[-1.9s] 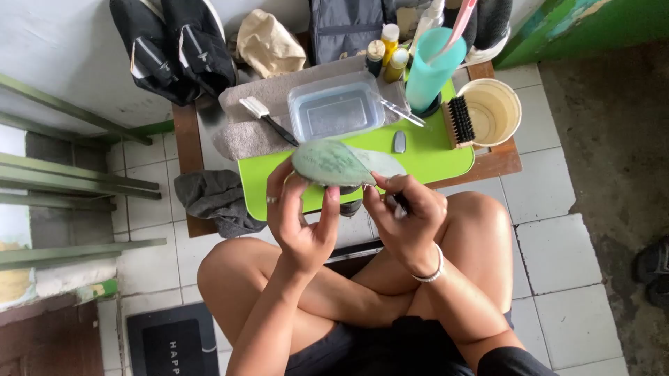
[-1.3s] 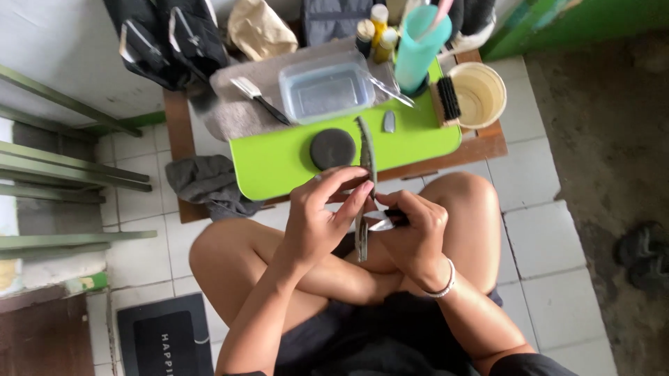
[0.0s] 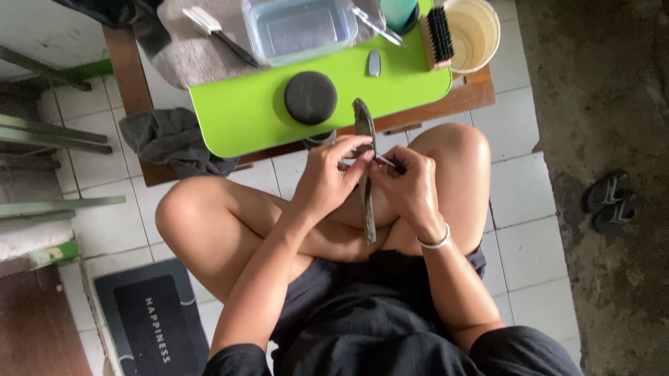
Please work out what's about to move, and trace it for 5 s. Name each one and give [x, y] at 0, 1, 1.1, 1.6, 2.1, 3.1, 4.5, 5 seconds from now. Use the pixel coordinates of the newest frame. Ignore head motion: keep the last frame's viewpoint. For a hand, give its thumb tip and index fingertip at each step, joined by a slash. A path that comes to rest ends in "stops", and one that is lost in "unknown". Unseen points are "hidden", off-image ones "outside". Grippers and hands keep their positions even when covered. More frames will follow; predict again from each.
worn beige shoe insole: [367, 172] [375, 169] [375, 173] [380, 172] [381, 174] stops
black-handled thread snips: [391, 164] [400, 161] [402, 161] [415, 158] [411, 161] [416, 160] [407, 154] [406, 153]
left hand: [368, 153]/[374, 140] [373, 148]/[375, 146] [379, 144]/[381, 144] [381, 146]/[382, 146] [389, 147]/[389, 142] [387, 146]/[387, 143] [389, 148]/[389, 150] [387, 149]/[387, 151]
right hand: [371, 164]/[379, 168] [376, 166]/[388, 166] [381, 164]/[389, 165] [394, 160]/[400, 159] [389, 161]/[395, 161] [408, 164]/[417, 138] [407, 160]/[406, 148] [405, 161]/[405, 149]

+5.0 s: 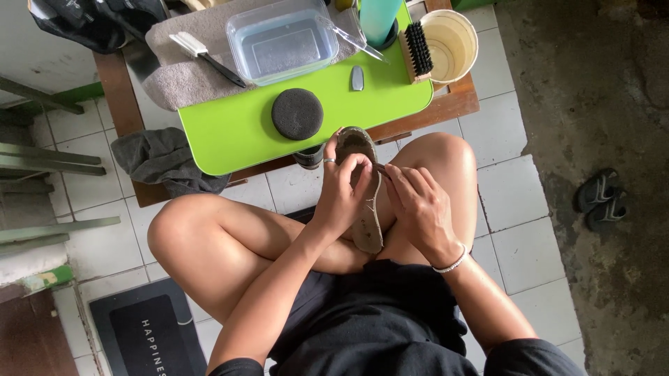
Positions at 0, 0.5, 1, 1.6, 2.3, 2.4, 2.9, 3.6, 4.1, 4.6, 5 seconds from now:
worn beige shoe insole: [367, 193] [366, 194] [367, 195] [371, 187] [368, 191] [366, 190] [373, 187] [281, 156] [240, 133] [242, 151] [242, 162]
black-handled thread snips: [387, 170] [386, 173] [384, 173] [428, 158] [397, 163] [452, 153] [432, 129] [327, 46] [280, 74] [262, 74] [258, 72]
left hand: [369, 167]/[370, 169] [369, 166]/[368, 170] [368, 169]/[369, 171] [363, 162]/[369, 175] [365, 160]/[381, 166] [370, 168]/[373, 161] [363, 175]/[358, 166] [266, 118]/[296, 65] [193, 86]/[250, 44] [205, 94]/[264, 60] [212, 91]/[255, 69]
right hand: [386, 178]/[386, 166] [386, 179]/[387, 167] [382, 179]/[383, 166] [416, 162]/[428, 144] [385, 168]/[380, 151] [437, 151]/[440, 135] [408, 134]/[416, 112] [282, 58]/[282, 57] [272, 84]/[275, 42] [265, 81]/[260, 60] [263, 75]/[255, 57]

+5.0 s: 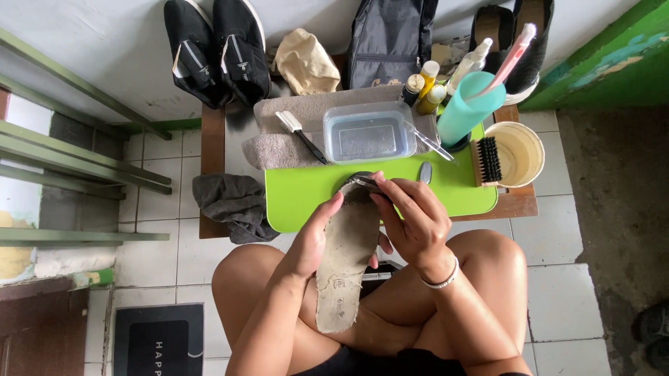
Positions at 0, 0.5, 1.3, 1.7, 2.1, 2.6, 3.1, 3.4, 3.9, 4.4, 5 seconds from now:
black-handled thread snips: [375, 187] [383, 195] [399, 203] [389, 206] [405, 197] [393, 204] [391, 203] [390, 203] [390, 204] [416, 204] [434, 203]
left hand: [339, 196]/[371, 182] [334, 197]/[351, 176] [344, 203]/[363, 174] [345, 192]/[381, 177] [331, 195]/[379, 202] [334, 191]/[338, 175] [333, 192]/[338, 176] [335, 193]/[339, 176] [345, 207]/[370, 191] [334, 193]/[385, 207] [350, 200]/[389, 206]
right hand: [377, 189]/[377, 177] [378, 197]/[379, 182] [386, 199]/[390, 182] [380, 209]/[377, 192] [390, 198]/[400, 176] [381, 203]/[387, 189] [384, 202]/[387, 191] [383, 203]/[386, 190] [381, 206]/[386, 193] [404, 204]/[410, 186] [421, 204]/[418, 186]

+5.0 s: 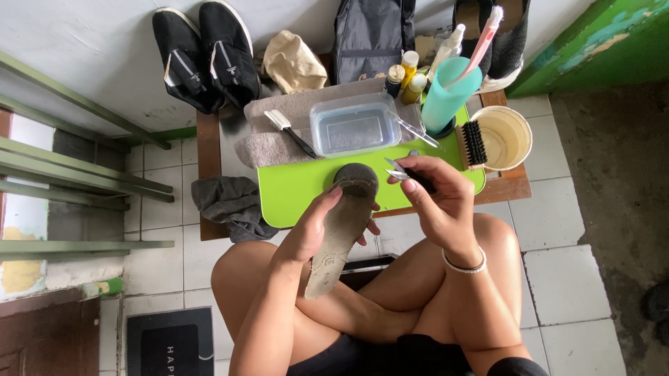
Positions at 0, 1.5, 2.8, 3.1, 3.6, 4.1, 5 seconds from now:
black-handled thread snips: [413, 178] [375, 186] [382, 186] [376, 185] stops
left hand: [335, 183]/[375, 187] [314, 177]/[349, 164] [319, 175]/[335, 161] [317, 177]/[339, 165] [316, 177]/[340, 168] [323, 178]/[340, 165] [325, 183]/[341, 166]
right hand: [401, 180]/[397, 163] [363, 186]/[367, 171] [372, 180]/[375, 173] [367, 182]/[372, 172] [366, 181]/[371, 170] [370, 182]/[371, 175] [371, 184]/[375, 171]

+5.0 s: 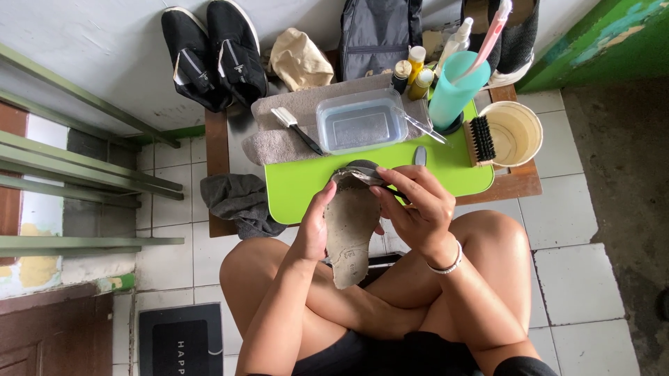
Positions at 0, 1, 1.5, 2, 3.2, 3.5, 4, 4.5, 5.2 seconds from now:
black-handled thread snips: [377, 182] [378, 180] [396, 182] [389, 188] [395, 181] [402, 174] [404, 177] [397, 182] [376, 179]
left hand: [329, 182]/[345, 165] [333, 182]/[343, 167] [322, 183]/[336, 171] [327, 176]/[371, 183] [325, 179]/[364, 173] [323, 178]/[362, 171] [329, 177]/[368, 173] [328, 174]/[364, 167] [320, 176]/[350, 167]
right hand: [375, 183]/[378, 170] [379, 182]/[380, 171] [390, 181]/[396, 171] [376, 194]/[379, 177] [380, 186]/[384, 170] [390, 174]/[389, 162] [401, 178]/[396, 164] [389, 188]/[388, 171] [361, 182]/[372, 166]

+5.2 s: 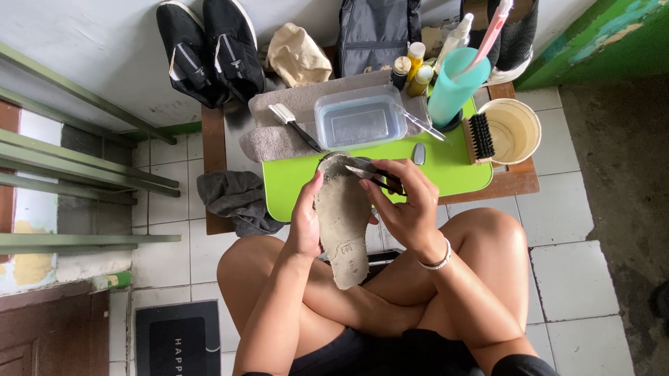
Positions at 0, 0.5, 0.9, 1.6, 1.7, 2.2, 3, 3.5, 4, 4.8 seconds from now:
worn beige shoe insole: [343, 219] [344, 216] [347, 213] [347, 214] [349, 216] [348, 220] [313, 210] [314, 206] [326, 213] [334, 212]
black-handled thread snips: [376, 175] [376, 174] [380, 173] [377, 173] [378, 172] [384, 176] [388, 181] [403, 175] [394, 180] [376, 192]
left hand: [319, 173]/[350, 163] [311, 173]/[346, 165] [312, 174]/[346, 164] [310, 173]/[345, 166] [312, 171]/[345, 165] [317, 172]/[349, 167] [268, 178]/[332, 168] [277, 174]/[332, 157] [288, 174]/[344, 167] [292, 176]/[323, 159]
right hand: [361, 178]/[373, 162] [364, 174]/[374, 161] [368, 174]/[378, 159] [370, 175]/[375, 167] [371, 175]/[375, 166] [379, 176]/[382, 169] [384, 180]/[390, 172] [393, 175]/[400, 162] [389, 181]/[392, 168] [368, 191]/[372, 176]

